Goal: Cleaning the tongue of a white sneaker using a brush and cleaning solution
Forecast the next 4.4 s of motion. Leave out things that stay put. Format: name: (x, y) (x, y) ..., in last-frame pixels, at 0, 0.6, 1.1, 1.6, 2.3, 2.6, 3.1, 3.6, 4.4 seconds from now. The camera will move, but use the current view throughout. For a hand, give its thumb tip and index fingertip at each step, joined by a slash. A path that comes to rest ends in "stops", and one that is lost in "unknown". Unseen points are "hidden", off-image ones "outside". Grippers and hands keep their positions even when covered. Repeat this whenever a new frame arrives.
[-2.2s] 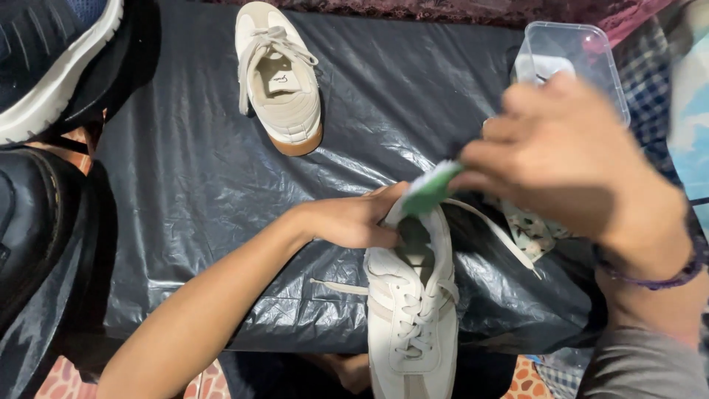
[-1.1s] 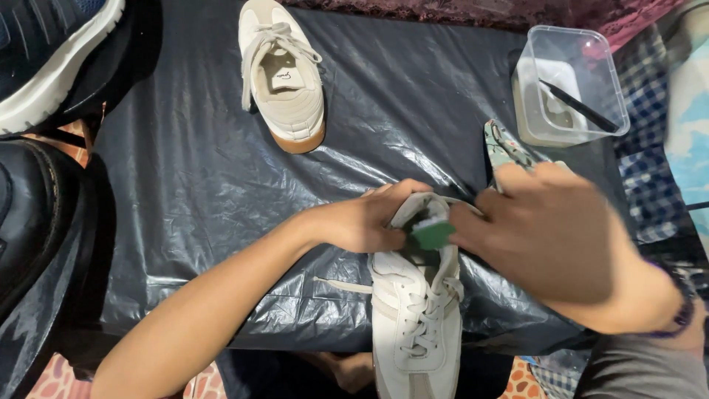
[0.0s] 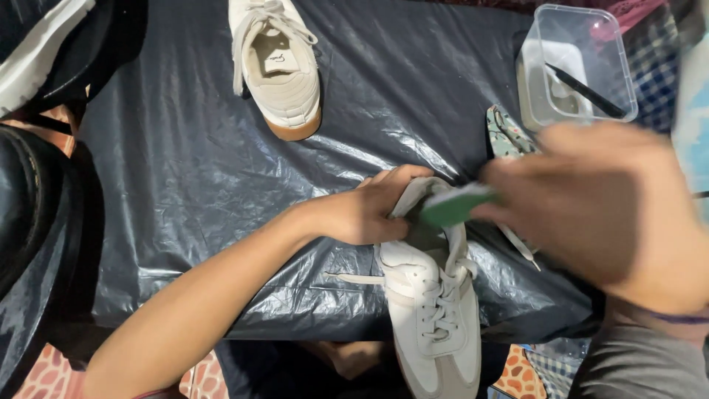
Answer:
white sneaker with beige trim: (430, 290) (434, 288) (438, 290) (439, 290) (425, 283) (429, 281) (423, 279) (415, 287) (417, 288)
green scrub brush: (471, 201) (492, 164) (463, 199) (439, 213) (482, 159) (553, 117) (483, 168) (475, 170) (456, 173)
left hand: (392, 233)/(436, 190) (397, 228)/(433, 179) (404, 232)/(430, 170) (402, 232)/(436, 187) (394, 201)/(436, 172) (424, 184)/(434, 163) (417, 170)/(428, 170) (404, 164)/(384, 197) (393, 151)/(388, 185)
right hand: (489, 206)/(533, 190) (503, 163)/(557, 138) (489, 199)/(530, 179) (456, 206)/(475, 196) (483, 153)/(533, 120) (553, 125)/(617, 70) (488, 162)/(534, 161) (470, 163)/(530, 170) (453, 171)/(496, 177)

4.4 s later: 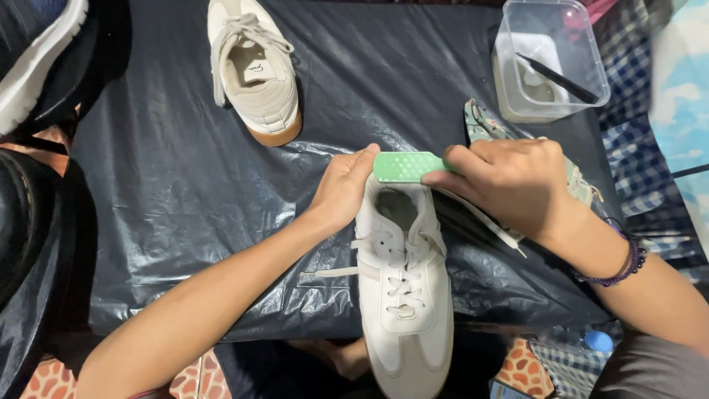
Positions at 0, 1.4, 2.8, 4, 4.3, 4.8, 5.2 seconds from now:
white sneaker with beige trim: (404, 283) (398, 269) (402, 274) (417, 281) (419, 278) (420, 278) (414, 280)
green scrub brush: (432, 167) (434, 148) (437, 147) (424, 147) stops
left hand: (372, 151)/(371, 184) (386, 165)/(398, 171) (380, 168)/(398, 181) (436, 308)/(417, 203) (433, 305)/(419, 210) (432, 306)/(419, 213) (422, 303)/(411, 231)
right hand: (428, 165)/(470, 168) (419, 161)/(424, 178) (426, 156)/(408, 178) (417, 164)/(412, 178) (415, 165)/(416, 181) (414, 166)/(413, 181) (414, 171)/(413, 155)

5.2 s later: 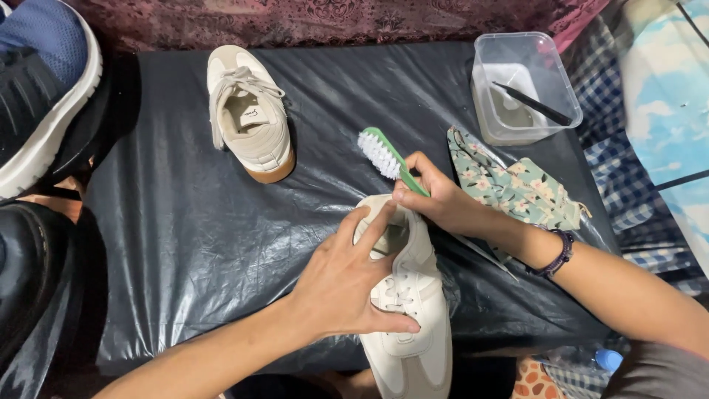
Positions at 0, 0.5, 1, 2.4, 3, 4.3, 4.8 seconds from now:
green scrub brush: (404, 174) (411, 186) (415, 185) (419, 187) (520, 74) (551, 82) (534, 94)
left hand: (414, 324)/(399, 254) (413, 321)/(398, 259) (415, 319)/(394, 262) (414, 320)/(398, 260) (417, 323)/(389, 258) (415, 321)/(398, 254) (418, 320)/(388, 265)
right hand: (400, 196)/(398, 180) (429, 194)/(410, 172) (435, 189)/(417, 174) (439, 196)/(425, 177) (530, 85)/(545, 60) (563, 83)/(578, 71) (540, 94)/(546, 71)

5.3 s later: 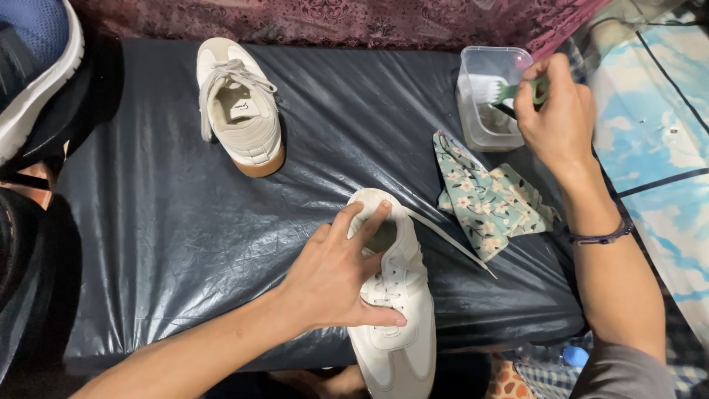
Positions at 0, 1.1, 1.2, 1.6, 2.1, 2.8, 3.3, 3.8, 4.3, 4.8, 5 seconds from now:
white sneaker with beige trim: (391, 298) (388, 291) (388, 289) (379, 272) (379, 265) (379, 265) (388, 265) (400, 272) (376, 288) (375, 304) (375, 303)
green scrub brush: (515, 92) (528, 89) (529, 82) (539, 85) (545, 83) (549, 79) (555, 72) (481, 165) (425, 199) (393, 206) (398, 209)
left hand: (402, 318)/(382, 262) (394, 319)/(387, 251) (392, 322)/(376, 262) (374, 260)/(371, 221) (373, 255)/(374, 220) (381, 259)/(374, 216) (366, 252)/(383, 244) (400, 301)/(407, 225) (380, 318)/(379, 244) (378, 333)/(372, 259) (382, 334)/(379, 255)
right hand: (527, 85)/(534, 76) (540, 73)/(551, 44) (538, 68)/(549, 43) (538, 76)/(544, 49) (545, 78)/(550, 52) (556, 72)/(559, 54) (561, 69)/(570, 46) (517, 172)/(533, 163) (455, 214)/(459, 209) (413, 214)/(393, 192) (416, 212)/(398, 190)

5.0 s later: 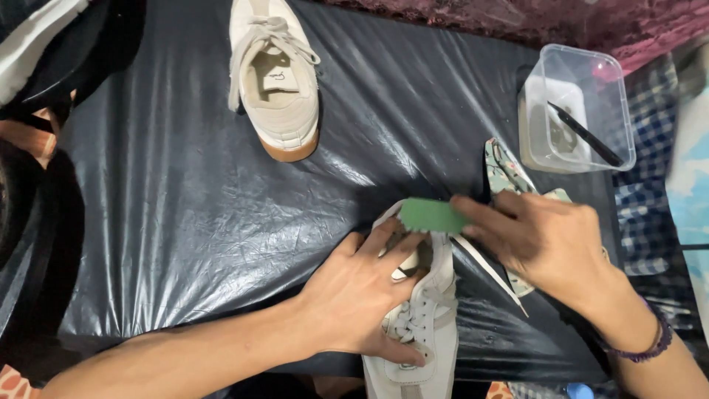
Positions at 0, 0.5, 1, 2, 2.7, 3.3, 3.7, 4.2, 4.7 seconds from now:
green scrub brush: (454, 218) (467, 191) (453, 201) (454, 213) (460, 199) (456, 206) (457, 198) (460, 192) (455, 211)
left hand: (417, 355)/(426, 266) (418, 359)/(427, 267) (420, 356)/(434, 266) (421, 357)/(425, 274) (422, 357)/(428, 277) (422, 359)/(425, 276) (423, 358)/(431, 274) (422, 359)/(430, 279) (418, 354)/(428, 283)
right hand: (474, 225)/(459, 196) (478, 198)/(475, 174) (462, 209)/(460, 185) (462, 224)/(460, 195) (468, 210)/(467, 184) (467, 218)/(464, 189) (467, 213)/(466, 183) (470, 209)/(472, 183) (462, 227)/(463, 197)

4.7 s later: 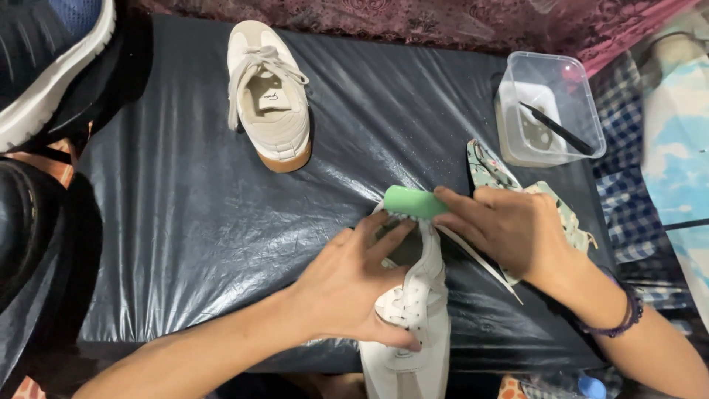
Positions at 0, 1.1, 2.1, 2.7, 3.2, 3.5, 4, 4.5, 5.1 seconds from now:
white sneaker with beige trim: (409, 310) (396, 303) (399, 307) (397, 310) (396, 306) (397, 304) (398, 295) stops
green scrub brush: (436, 206) (435, 217) (425, 222) (416, 243) (427, 211) (423, 213) (426, 206) (422, 217) (426, 213)
left hand: (411, 340)/(415, 273) (381, 198)/(388, 187) (390, 191)/(397, 191) (392, 199)/(396, 189) (389, 191)/(390, 180) (386, 192)/(386, 180) (380, 242)/(390, 176) (380, 242)/(397, 167) (381, 243)/(401, 178)
right hand: (444, 219)/(443, 192) (442, 225)/(439, 199) (430, 231)/(422, 205) (424, 252)/(413, 226) (442, 223)/(434, 195) (433, 225)/(435, 207) (437, 220)/(437, 204) (435, 225)/(425, 205) (442, 225)/(433, 208)

